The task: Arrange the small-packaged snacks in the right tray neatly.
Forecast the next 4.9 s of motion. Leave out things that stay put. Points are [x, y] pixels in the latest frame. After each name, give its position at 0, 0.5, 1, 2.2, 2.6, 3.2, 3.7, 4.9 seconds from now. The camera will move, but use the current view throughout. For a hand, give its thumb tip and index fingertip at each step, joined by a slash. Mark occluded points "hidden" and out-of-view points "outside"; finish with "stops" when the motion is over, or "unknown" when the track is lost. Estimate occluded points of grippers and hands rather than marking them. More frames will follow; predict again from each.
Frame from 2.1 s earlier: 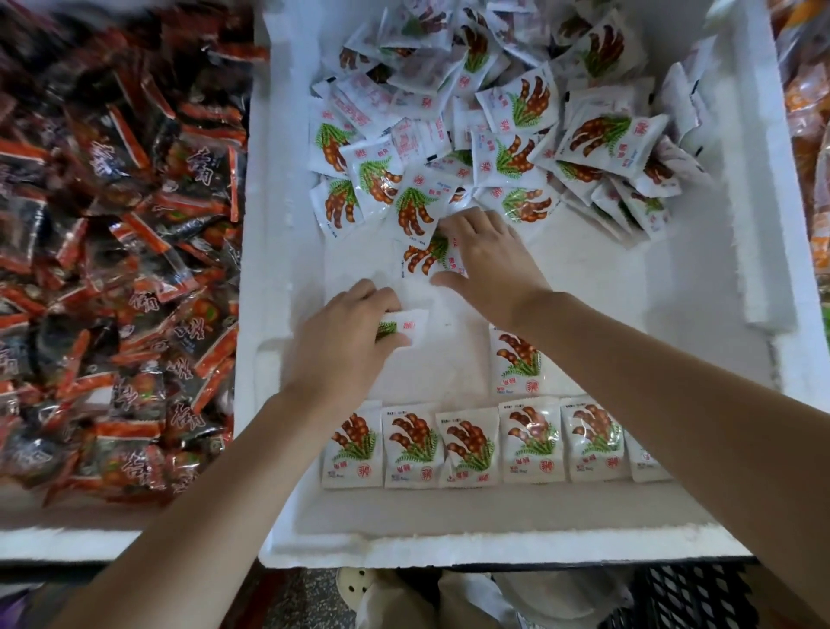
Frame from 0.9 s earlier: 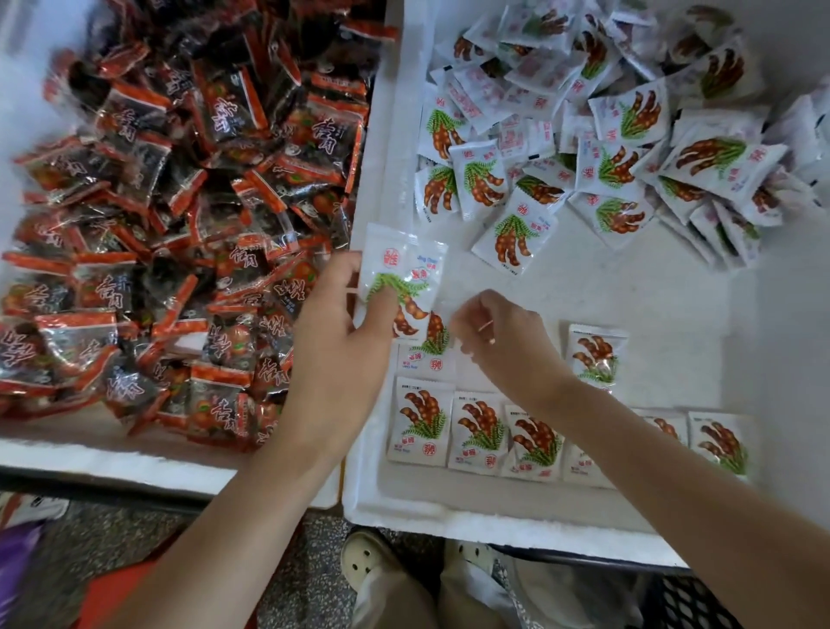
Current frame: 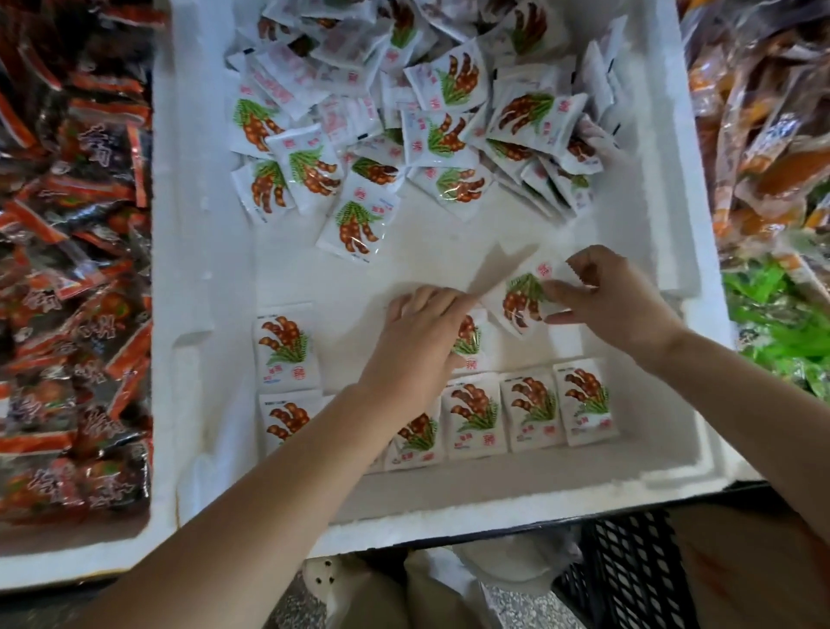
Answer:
white snack packet: [525, 296] [526, 336] [513, 353] [406, 332] stops
white snack packet: [467, 340] [465, 340] [361, 330] [349, 349] [346, 337] stops
white snack packet: [358, 223] [358, 223] [358, 223] [358, 223] [382, 214] [382, 244] [482, 281] [474, 334]
white snack packet: [441, 136] [441, 136] [441, 136] [441, 136] [435, 137] [460, 185] [551, 298] [526, 327]
left hand: [465, 345]/[482, 283] [470, 340]/[473, 295] [376, 320]/[383, 292] [358, 319]/[362, 275] [374, 223]/[354, 173] [391, 215]/[376, 202] [466, 282]/[466, 271] [477, 307]/[480, 278]
right hand: [545, 284]/[561, 277] [524, 333]/[515, 285] [485, 339]/[495, 299] [424, 277]/[426, 252] [425, 169]/[436, 98] [478, 188]/[473, 175] [536, 286]/[550, 289] [510, 300]/[506, 300]

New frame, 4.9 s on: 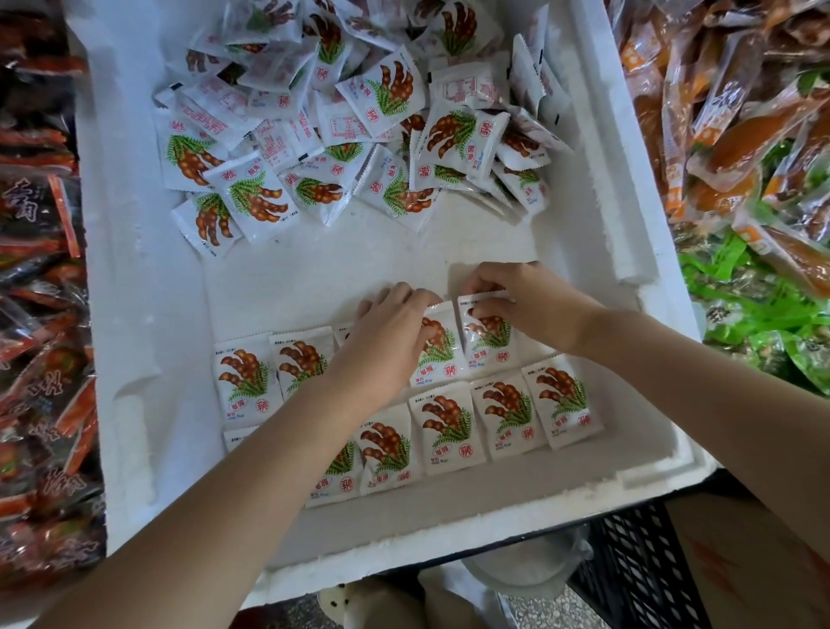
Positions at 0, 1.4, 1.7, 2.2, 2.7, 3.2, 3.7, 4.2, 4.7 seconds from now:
white snack packet: [346, 336] [368, 347] [349, 351] stops
white snack packet: [319, 191] [319, 191] [319, 191] [330, 188] [327, 212] [323, 248] stops
white snack packet: [402, 192] [402, 192] [402, 192] [385, 188] [390, 205] [422, 217] [471, 266] [507, 316] [531, 301]
white snack packet: hidden hidden hidden [344, 153] [348, 178] [338, 177] [433, 241] [438, 274] [421, 302]
left hand: [436, 316]/[439, 285] [371, 361]/[371, 312] [372, 376]/[351, 313] [347, 206]/[332, 159] [364, 222]/[332, 190] [334, 186]/[318, 177] [432, 283]/[433, 260] [472, 299]/[435, 256] [442, 301]/[426, 288]
right hand: [471, 305]/[466, 305] [430, 360]/[412, 300] [428, 357]/[414, 309] [384, 205]/[388, 141] [378, 220]/[388, 159] [427, 191]/[438, 170] [465, 227]/[449, 239] [481, 290]/[490, 291] [535, 282]/[524, 270]

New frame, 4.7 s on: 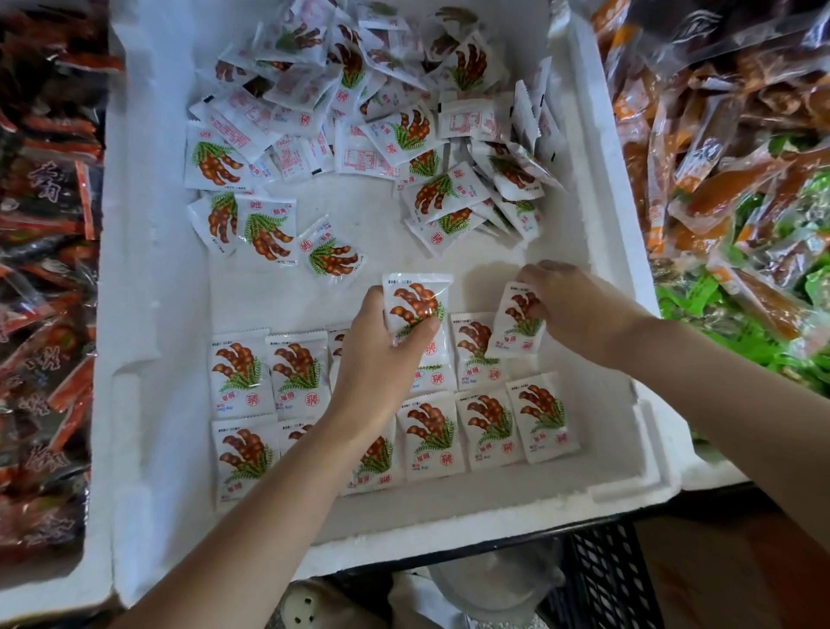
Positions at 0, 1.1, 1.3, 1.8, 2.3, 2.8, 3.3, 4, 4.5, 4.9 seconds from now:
white snack packet: [331, 254] [331, 254] [327, 253] [309, 284] [220, 471] [240, 469] stops
white snack packet: [416, 311] [364, 336] [299, 330] [208, 343] [90, 381] [179, 403] [438, 384] [436, 438] stops
white snack packet: [267, 232] [267, 232] [267, 232] [267, 232] [267, 232] [267, 232] [267, 232] [267, 232] [288, 245] [324, 266]
white snack packet: [444, 193] [444, 193] [444, 193] [444, 193] [444, 193] [444, 193] [444, 193] [444, 193] [423, 201] [409, 214]
white snack packet: [449, 226] [449, 226] [449, 226] [449, 226] [449, 226] [449, 226] [449, 226] [449, 226] [430, 247] [416, 263]
left hand: [436, 312]/[422, 299] [381, 331]/[373, 314] [313, 323]/[308, 312] [206, 339]/[200, 345] [86, 376]/[99, 361] [186, 411]/[185, 383] [381, 423]/[388, 376] [376, 409]/[390, 363] [297, 253]/[255, 205] [319, 256]/[302, 243]
right hand: [524, 303]/[515, 291] [413, 285]/[407, 247] [336, 263]/[371, 228] [332, 300]/[342, 271] [233, 448]/[232, 427] [241, 382]/[224, 373] [432, 360]/[437, 368] [424, 396]/[403, 349] [422, 225]/[427, 191] [407, 230]/[427, 197]

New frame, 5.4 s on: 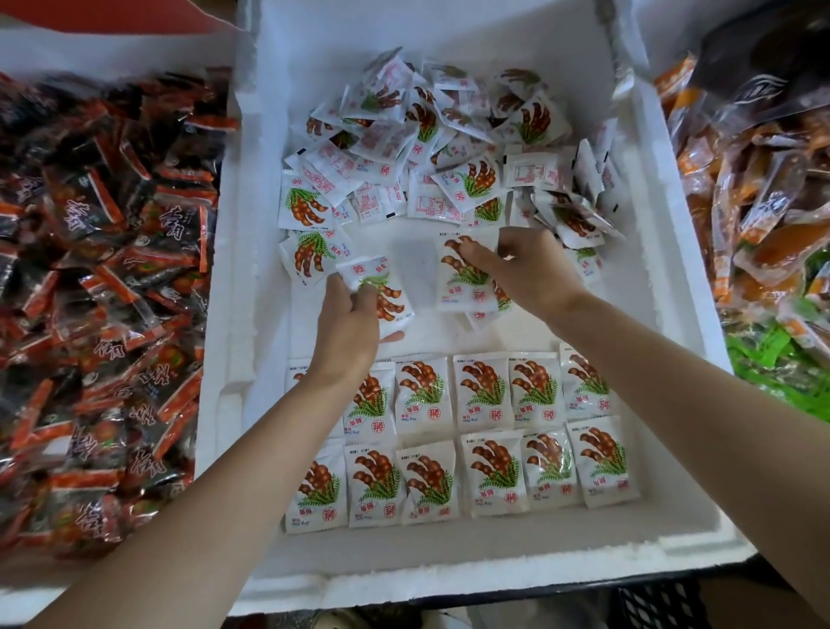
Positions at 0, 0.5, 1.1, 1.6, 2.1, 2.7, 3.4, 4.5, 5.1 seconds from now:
white snack packet: [376, 293] hidden hidden hidden [483, 398] [505, 425] [492, 419] [537, 391] [527, 384]
white snack packet: [467, 270] [408, 334] [406, 340] [451, 356] [509, 411] [622, 432] [608, 465] stops
white snack packet: [490, 305] [489, 290] [505, 285] [557, 458] [553, 472] stops
left hand: [370, 277]/[381, 278] [416, 326]/[407, 316] [416, 332]/[407, 324] [464, 354]/[455, 345] [530, 419]/[504, 383] [509, 426]/[506, 392] [496, 418]/[497, 396] [498, 403]/[486, 352] [365, 287]/[358, 254]
right hand: [459, 249]/[482, 276] [486, 294]/[502, 259] [514, 259]/[535, 278] [534, 430]/[533, 440] [512, 409]/[515, 367] [620, 396]/[611, 389] [623, 426]/[573, 424] [532, 363]/[516, 355] [468, 264]/[463, 209]

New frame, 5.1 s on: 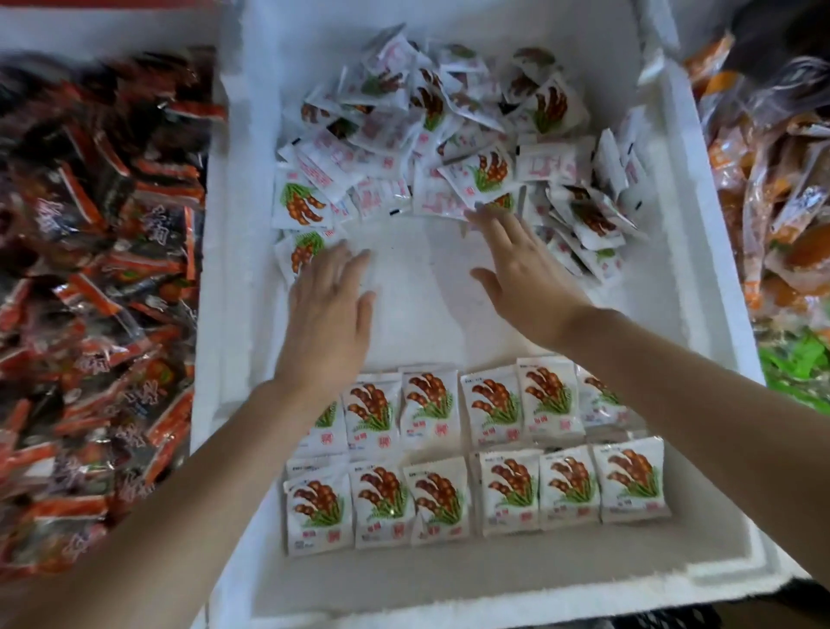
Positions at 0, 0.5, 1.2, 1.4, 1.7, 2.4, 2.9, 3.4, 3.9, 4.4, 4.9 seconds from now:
white snack packet: [306, 252] [380, 286] [341, 300] [346, 324] [336, 340] [299, 352] [346, 417] [326, 401] [305, 384] [347, 420] [389, 478]
white snack packet: [482, 175] [440, 229] [435, 262] [388, 329] [366, 341] [330, 358] [305, 373] [292, 354] [246, 379] [293, 424] [373, 444]
white snack packet: [438, 193] [402, 250] [389, 262] [389, 262] [389, 262] [393, 283] [366, 334] [361, 377] [388, 445] [382, 503] [382, 503]
left hand: [367, 291]/[359, 253] [373, 300]/[374, 267] [337, 284]/[323, 284] [340, 293]/[345, 300] [371, 338]/[351, 314] [340, 358]/[324, 334] [297, 359]/[304, 357] [329, 363]/[305, 338] [265, 371]/[256, 342] [317, 419]/[306, 391] [393, 464]/[379, 426]
right hand: [477, 265]/[473, 205] [429, 274]/[432, 226] [437, 249]/[444, 232] [389, 317]/[393, 305] [386, 283]/[403, 262] [388, 317]/[413, 256] [373, 347]/[345, 324] [374, 396]/[384, 344] [393, 429]/[393, 440] [365, 475]/[351, 413] [402, 413]/[406, 417]

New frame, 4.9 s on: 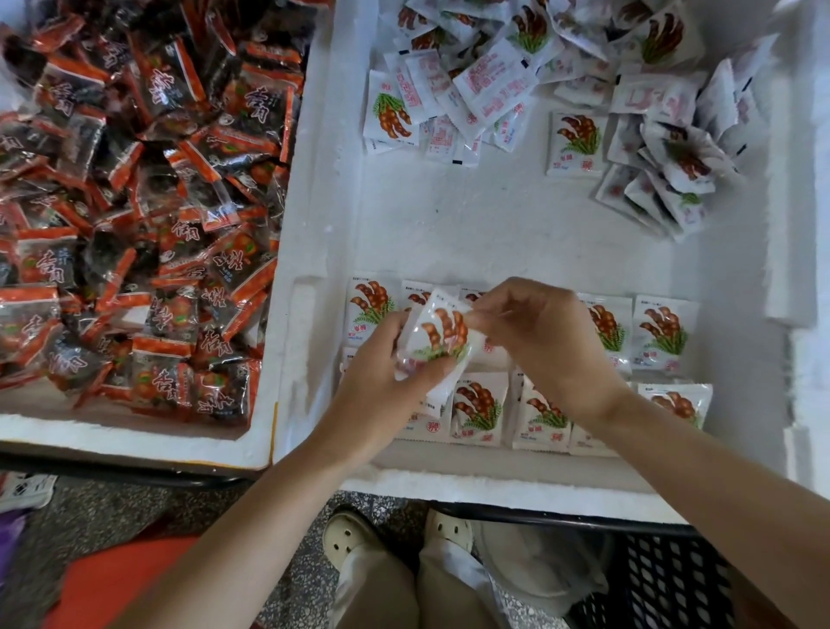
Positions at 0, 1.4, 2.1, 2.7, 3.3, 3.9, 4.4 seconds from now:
white snack packet: [438, 379] [484, 405] stops
white snack packet: [438, 332] [499, 320] [486, 325] [486, 333] stops
white snack packet: [494, 80] [494, 80] [494, 80] [485, 90] [480, 169] [509, 217] hidden
white snack packet: hidden hidden hidden hidden [503, 171] [565, 156] [497, 213]
white snack packet: hidden hidden hidden hidden [442, 185] [409, 243] [436, 200]
left hand: [452, 355]/[443, 321] [477, 302]/[477, 278] [441, 314]/[451, 272] [450, 131]/[453, 71] [458, 190]/[452, 137] [420, 144]/[421, 124] [475, 208]/[465, 182]
right hand: [469, 310]/[473, 312] [492, 317]/[504, 309] [494, 302]/[486, 296] [481, 138]/[499, 60] [491, 186]/[494, 147] [568, 150]/[571, 156] [506, 207]/[520, 205]

